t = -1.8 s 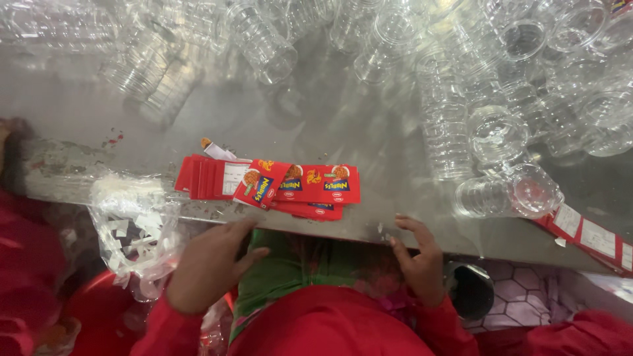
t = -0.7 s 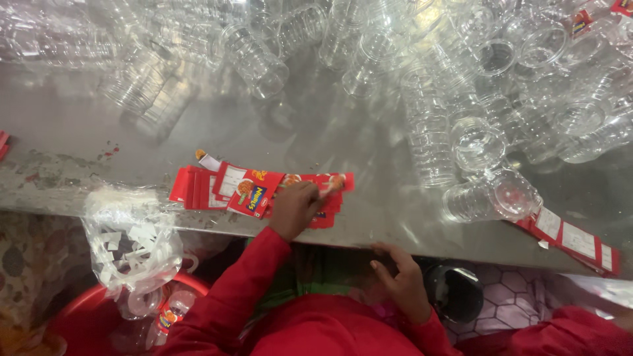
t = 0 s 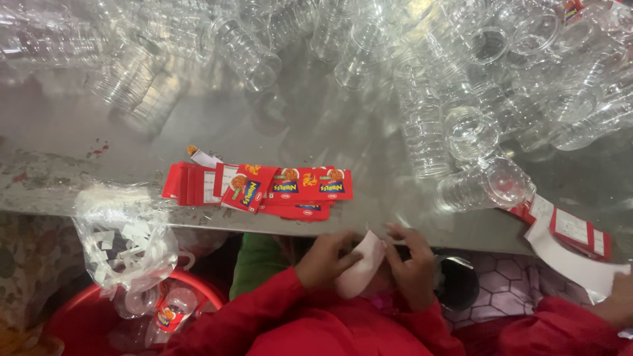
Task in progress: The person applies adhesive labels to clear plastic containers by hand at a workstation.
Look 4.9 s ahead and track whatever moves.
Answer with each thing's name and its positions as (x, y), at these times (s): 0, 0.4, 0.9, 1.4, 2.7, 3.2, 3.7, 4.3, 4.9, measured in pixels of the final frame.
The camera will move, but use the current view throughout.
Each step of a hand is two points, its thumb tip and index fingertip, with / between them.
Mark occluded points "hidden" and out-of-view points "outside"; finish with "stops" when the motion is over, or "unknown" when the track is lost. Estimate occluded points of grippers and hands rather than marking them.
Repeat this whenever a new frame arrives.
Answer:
clear plastic jar: (425, 143) (425, 143) (425, 143) (425, 143) (425, 143) (425, 143) (425, 143) (425, 143) (363, 118)
red adhesive label: (360, 265) (351, 261) (359, 256) (333, 236) (365, 267) (367, 267) (354, 251) (429, 306) (526, 264)
left hand: (361, 256)/(361, 247) (352, 250)/(357, 236) (350, 249)/(358, 234) (302, 199)/(303, 190) (356, 255)/(374, 246) (363, 252)/(372, 242) (352, 247)/(357, 233) (439, 244)/(453, 236) (371, 146)/(368, 123)
right hand: (384, 247)/(387, 235) (405, 233)/(397, 232) (404, 236)/(397, 236) (369, 270)/(368, 273) (382, 248)/(380, 239) (375, 247)/(377, 238) (460, 258)/(457, 252) (430, 285)/(424, 281) (502, 267)/(505, 257)

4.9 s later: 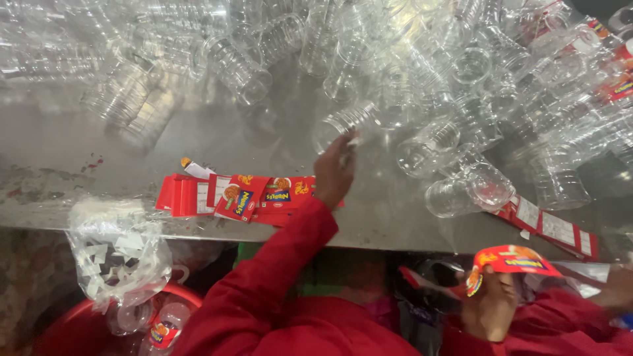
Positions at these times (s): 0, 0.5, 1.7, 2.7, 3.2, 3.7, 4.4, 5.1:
clear plastic jar: (348, 127) (332, 274) (360, 234) (293, 249) outside hidden hidden hidden
red adhesive label: (509, 262) (388, 277) (342, 215) (301, 248) outside hidden hidden hidden
red adhesive label: hidden hidden hidden (292, 192) (292, 192) (291, 191) (345, 280) (338, 269)
left hand: (359, 153)/(354, 131) (342, 255)/(338, 221) (316, 215)/(323, 218) (293, 250)/(278, 246) (302, 237)/(296, 215) (304, 198)/(295, 200) (347, 260)/(351, 247) (336, 257)/(339, 247)
right hand: (489, 266)/(491, 256) (402, 269)/(402, 274) (361, 258)/(360, 244) (373, 246)/(381, 228) (358, 255)/(361, 237) (363, 269)/(362, 252) (360, 255)/(360, 242) (376, 238)/(372, 240)

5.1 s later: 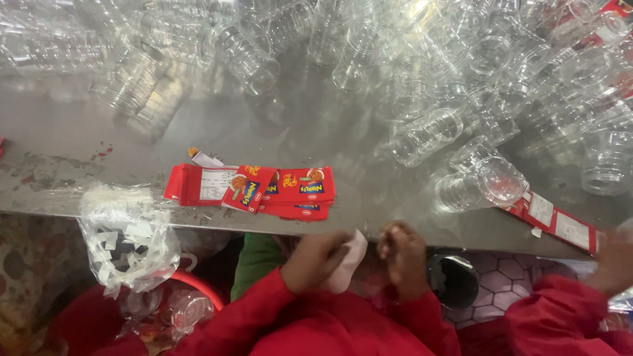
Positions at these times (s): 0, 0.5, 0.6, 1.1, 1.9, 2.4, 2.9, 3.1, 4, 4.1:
clear plastic jar: (427, 136) (427, 136) (427, 136) (427, 136) (427, 136) (427, 136) (427, 136) (427, 136) (390, 188) (378, 214)
red adhesive label: (346, 262) (352, 260) (342, 250) (325, 240) (358, 259) (355, 267) (364, 269) (420, 319) (471, 283) (466, 282)
left hand: (345, 250)/(348, 239) (344, 247)/(350, 234) (337, 240)/(338, 229) (281, 202)/(280, 191) (354, 250)/(362, 240) (353, 254)/(368, 243) (364, 264)/(377, 253) (422, 304)/(441, 304) (410, 192)/(415, 158) (400, 205)/(397, 171)
right hand: (386, 232)/(381, 233) (384, 235)/(380, 233) (408, 229)/(402, 229) (374, 262)/(368, 262) (386, 240)/(382, 237) (376, 245)/(373, 240) (444, 270)/(445, 262) (426, 275)/(423, 269) (485, 268)/(482, 266) (477, 266)/(474, 264)

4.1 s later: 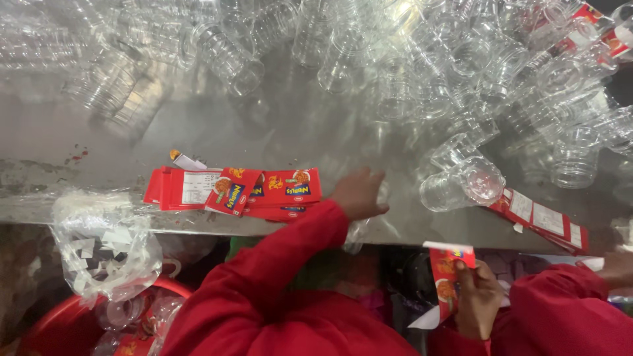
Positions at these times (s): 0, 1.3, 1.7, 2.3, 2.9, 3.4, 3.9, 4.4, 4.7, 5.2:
clear plastic jar: (364, 216) (344, 266) (335, 209) (337, 253) (72, 337) (72, 337) hidden hidden hidden hidden
red adhesive label: (450, 280) (349, 242) (342, 218) (349, 249) (212, 294) (60, 344) hidden hidden hidden hidden
red adhesive label: hidden (277, 187) (277, 187) (277, 187) (277, 187) (279, 183) (303, 200) (345, 277) (340, 264) (336, 261)
left hand: (385, 206)/(382, 172) (334, 221)/(330, 227) (320, 223)/(316, 213) (334, 251)/(327, 228) (259, 241)/(249, 211) (289, 196)/(288, 193) (315, 202)/(312, 208) (351, 257)/(353, 251) (342, 254)/(345, 246) (338, 252)/(342, 241)
right hand: (461, 264)/(458, 262) (358, 274)/(362, 234) (367, 264)/(362, 242) (366, 238)/(375, 234) (369, 245)/(372, 230) (363, 257)/(364, 242) (367, 258)/(367, 237) (360, 259)/(359, 246) (377, 247)/(374, 238) (387, 243)/(383, 232)

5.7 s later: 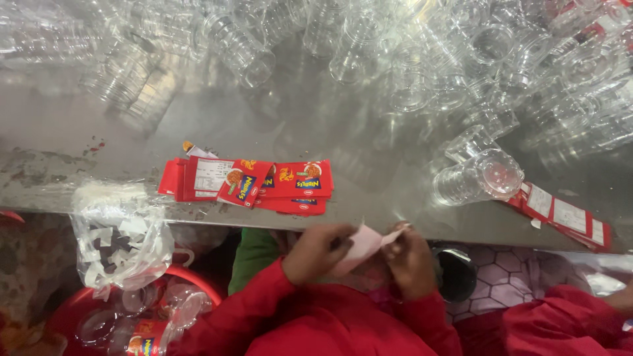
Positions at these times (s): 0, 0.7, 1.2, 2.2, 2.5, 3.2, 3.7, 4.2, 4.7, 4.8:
clear plastic jar: (463, 183) (463, 183) (463, 183) (463, 183) (463, 183) (454, 199) (368, 244) (332, 261) (344, 249) (345, 247)
red adhesive label: (358, 248) (323, 255) (358, 266) (375, 257) (458, 325) (526, 267) (436, 267) (341, 273) (342, 244) (342, 232)
left hand: (349, 243)/(353, 232) (305, 225)/(310, 212) (358, 250)/(369, 237) (369, 250)/(378, 234) (452, 304)/(473, 300) (485, 207)/(484, 184) (385, 213)/(370, 200) (323, 251)/(310, 247) (327, 225)/(323, 210) (328, 216)/(322, 215)
right hand: (404, 232)/(398, 232) (396, 242)/(388, 248) (373, 244)/(373, 235) (453, 259)/(450, 255) (497, 219)/(495, 217) (500, 279)/(502, 273) (452, 266)/(446, 260) (365, 262)/(372, 260) (353, 244)/(353, 226) (353, 256)/(353, 224)

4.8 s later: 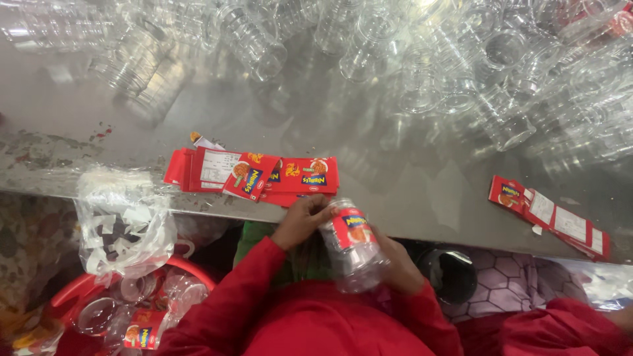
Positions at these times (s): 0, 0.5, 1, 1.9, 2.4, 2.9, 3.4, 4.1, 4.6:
clear plastic jar: (352, 245) (359, 199) (359, 227) (199, 330) (199, 330) hidden hidden hidden hidden
red adhesive label: (351, 230) (357, 194) (367, 221) (200, 338) (200, 338) hidden hidden hidden hidden
red adhesive label: hidden (339, 161) (337, 187) (385, 236) (333, 260) (365, 259) (351, 258) (350, 270) (361, 245)
left hand: (336, 214)/(330, 212) (338, 219)/(336, 203) (355, 240)/(351, 226) (234, 246)/(217, 247) (329, 210)/(340, 210) (363, 253)/(361, 245) (350, 251)/(353, 239) (359, 249)/(365, 240) (352, 234)/(346, 234)
right hand: (360, 255)/(361, 224) (384, 256)/(381, 237) (381, 230)/(391, 226) (395, 233)/(386, 227) (359, 288)/(345, 289) (389, 245)/(391, 231) (403, 239)/(397, 233) (369, 246)/(368, 238) (388, 248)/(380, 242)

